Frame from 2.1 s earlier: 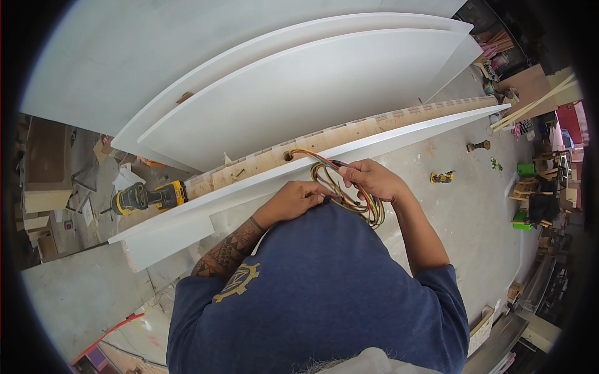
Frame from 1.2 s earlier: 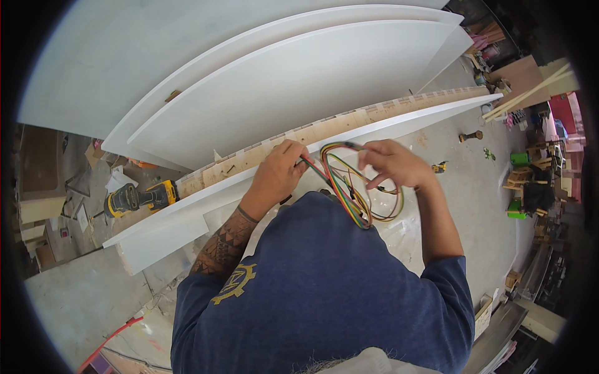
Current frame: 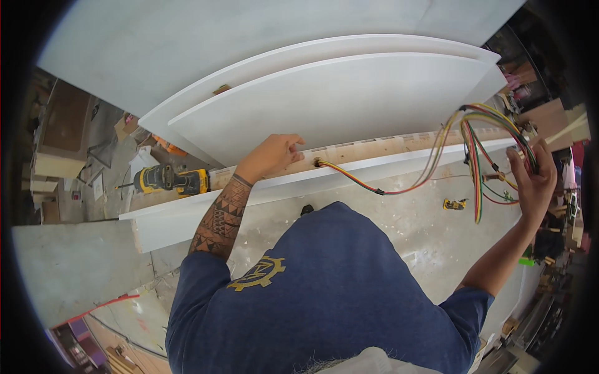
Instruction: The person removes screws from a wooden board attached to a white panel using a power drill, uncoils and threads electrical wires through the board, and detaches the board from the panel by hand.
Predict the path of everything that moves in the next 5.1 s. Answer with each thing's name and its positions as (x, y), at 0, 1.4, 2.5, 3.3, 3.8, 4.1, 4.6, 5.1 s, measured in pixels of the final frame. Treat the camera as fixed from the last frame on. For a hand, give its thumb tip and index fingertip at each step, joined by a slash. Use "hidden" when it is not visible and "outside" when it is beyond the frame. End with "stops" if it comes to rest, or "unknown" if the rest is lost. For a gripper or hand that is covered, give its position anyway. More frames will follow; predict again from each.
bundle of multicolored wires: (482, 150) (432, 204) (371, 200) (367, 198) (353, 192) stops
small scrap of white tape: hidden hidden hidden (286, 140) (295, 146) (302, 150) (323, 136) hidden
left hand: (299, 159)/(300, 145) (280, 162)/(268, 162) (279, 156)/(285, 157) (276, 140)/(282, 140) (303, 150)/(310, 151) (300, 150)/(301, 150) (313, 137)/(316, 135) (327, 148)/(334, 148)
right hand: (517, 149)/(528, 162) (456, 213)/(460, 223) (395, 217)/(397, 217) (385, 216)/(389, 215) (395, 208)/(396, 208) (423, 184)/(425, 181) (395, 146)/(396, 142) (378, 138)/(382, 139)

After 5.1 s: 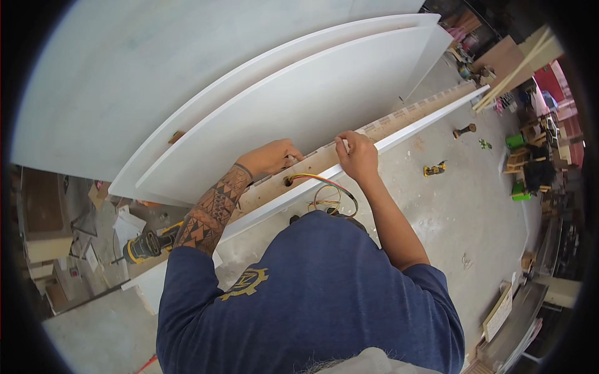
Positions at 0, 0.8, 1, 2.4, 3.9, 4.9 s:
left hand: (292, 164)/(300, 162) (292, 160)/(293, 161) (291, 161)/(296, 159) (306, 161)/(306, 161) (285, 165)/(285, 165) (296, 155)/(295, 157)
right hand: (339, 140)/(342, 139) (337, 141)/(340, 141) (333, 141)/(336, 141) (334, 162)/(341, 152) (310, 169)/(314, 157) (316, 158)/(323, 148)

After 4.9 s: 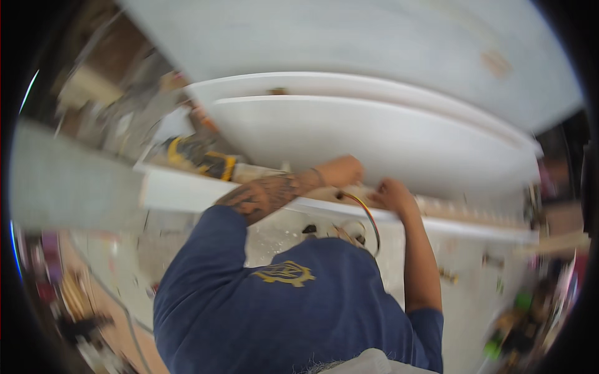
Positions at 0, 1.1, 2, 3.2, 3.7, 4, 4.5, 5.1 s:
small scrap of white tape: hidden hidden hidden hidden hidden (348, 172) (376, 173) hidden
left hand: (357, 181)/(355, 182) (358, 161)/(358, 154) (332, 182)/(327, 179) (340, 186)/(331, 184) (337, 187)/(326, 190) (342, 187)/(331, 193) (332, 189)/(323, 191) (337, 187)/(325, 187)
right hand: (371, 196)/(381, 192) (358, 154)/(355, 152) (377, 178)/(369, 172) (351, 186)/(347, 185) (345, 189)/(336, 185) (339, 162)/(340, 163) (376, 155)/(377, 158) (376, 191)/(367, 191)

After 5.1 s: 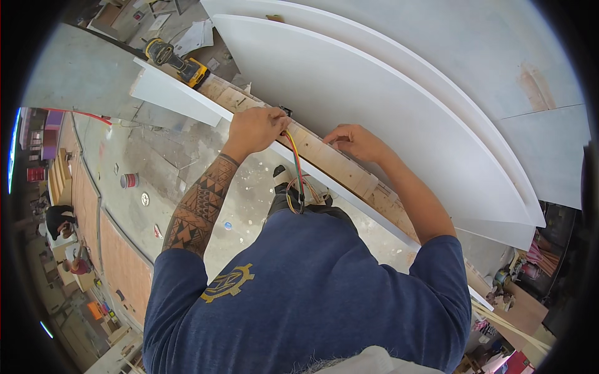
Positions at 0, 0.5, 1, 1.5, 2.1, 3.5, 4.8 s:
right hand: (335, 146)/(325, 142) (335, 148)/(324, 143) (337, 146)/(332, 144) (335, 151)/(333, 147) (329, 146)/(329, 146) (355, 146)/(353, 146) (353, 158)/(352, 160)

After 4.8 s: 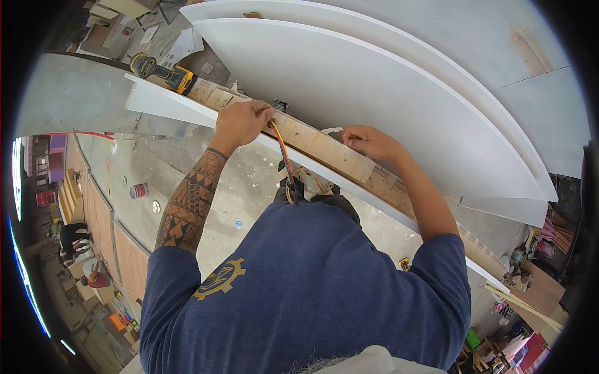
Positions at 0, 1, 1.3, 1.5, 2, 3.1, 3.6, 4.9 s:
right hand: (348, 143)/(348, 145) (349, 146)/(347, 146) (343, 149)/(345, 147) (343, 149)/(347, 146) (354, 160)/(357, 158) (374, 157)/(367, 156) (376, 157)/(373, 157) (375, 159)/(368, 158)

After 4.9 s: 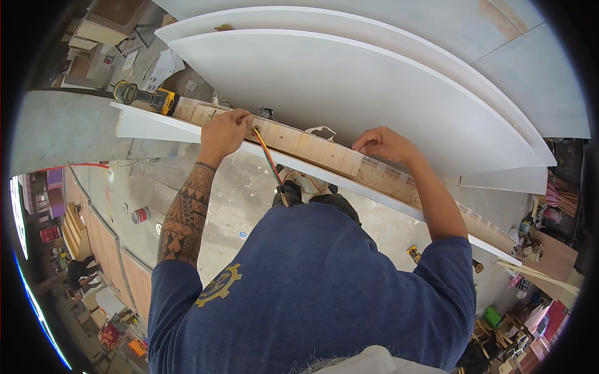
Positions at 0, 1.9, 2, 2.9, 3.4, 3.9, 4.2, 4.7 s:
left hand: (249, 118)/(246, 117) (252, 118)/(247, 117) (252, 118)/(247, 117) (254, 120)/(249, 116) (260, 120)/(254, 115) (214, 112)/(214, 98) (223, 115)/(222, 108) (200, 102)/(200, 105)
right hand: (363, 150)/(356, 150) (332, 106)/(337, 115) (335, 100)/(340, 110) (341, 118)/(346, 110) (355, 162)/(372, 154) (360, 157)/(379, 160) (364, 153)/(381, 160) (368, 153)/(380, 167)

